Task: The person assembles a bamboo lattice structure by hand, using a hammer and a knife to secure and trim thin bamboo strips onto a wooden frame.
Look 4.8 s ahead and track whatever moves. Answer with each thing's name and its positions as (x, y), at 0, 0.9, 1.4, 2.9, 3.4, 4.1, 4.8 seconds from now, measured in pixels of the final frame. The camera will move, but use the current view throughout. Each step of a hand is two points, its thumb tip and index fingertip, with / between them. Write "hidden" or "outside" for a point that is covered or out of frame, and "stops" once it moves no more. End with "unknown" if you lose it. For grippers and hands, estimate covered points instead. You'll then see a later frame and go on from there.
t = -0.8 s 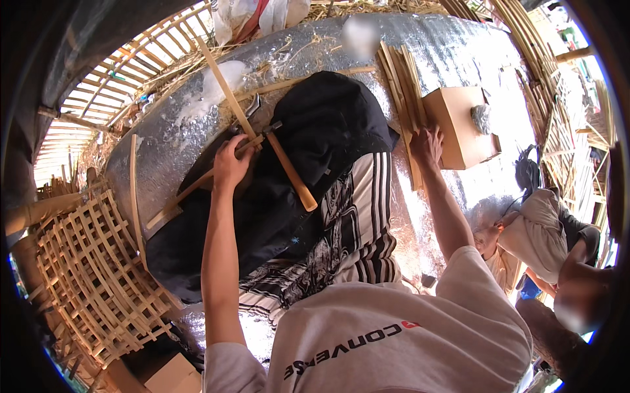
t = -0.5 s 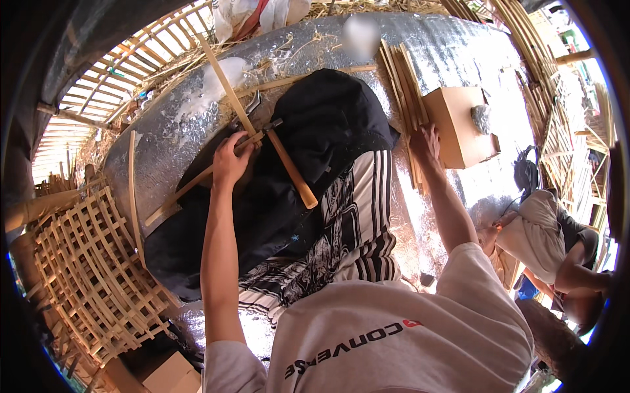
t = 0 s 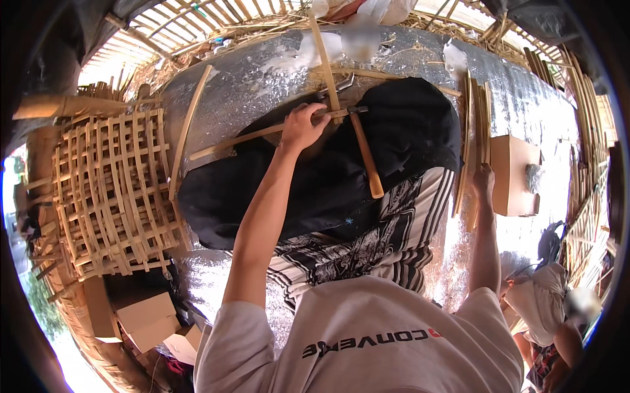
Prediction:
L-shaped bamboo frame: (336, 114) (349, 146) (351, 164) (336, 112) (331, 122) stops
flat bamboo strip: (486, 145) (370, 79) (365, 53) (479, 148) (484, 151) hidden hidden
left hand: (328, 118)/(325, 108) (335, 153)/(330, 145) (338, 169)/(334, 161) (331, 118)/(326, 112) (325, 127)/(320, 121) stops
right hand: (478, 166)/(476, 165) (374, 61)/(369, 60) (365, 77)/(361, 78) (477, 157)/(477, 155) (461, 161)/(467, 158) (467, 162)/(465, 165) (458, 161)/(460, 163)

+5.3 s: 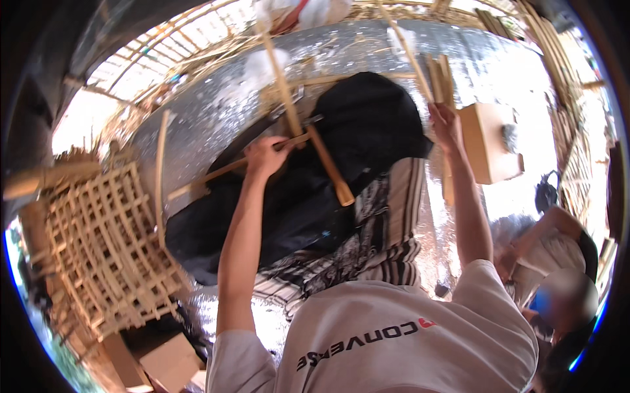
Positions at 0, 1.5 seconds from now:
thin bamboo strip: (421, 79) (231, 145)
left hand: (293, 146)/(286, 141) (269, 126)/(269, 115)
right hand: (429, 108)/(426, 109) (292, 109)/(298, 107)

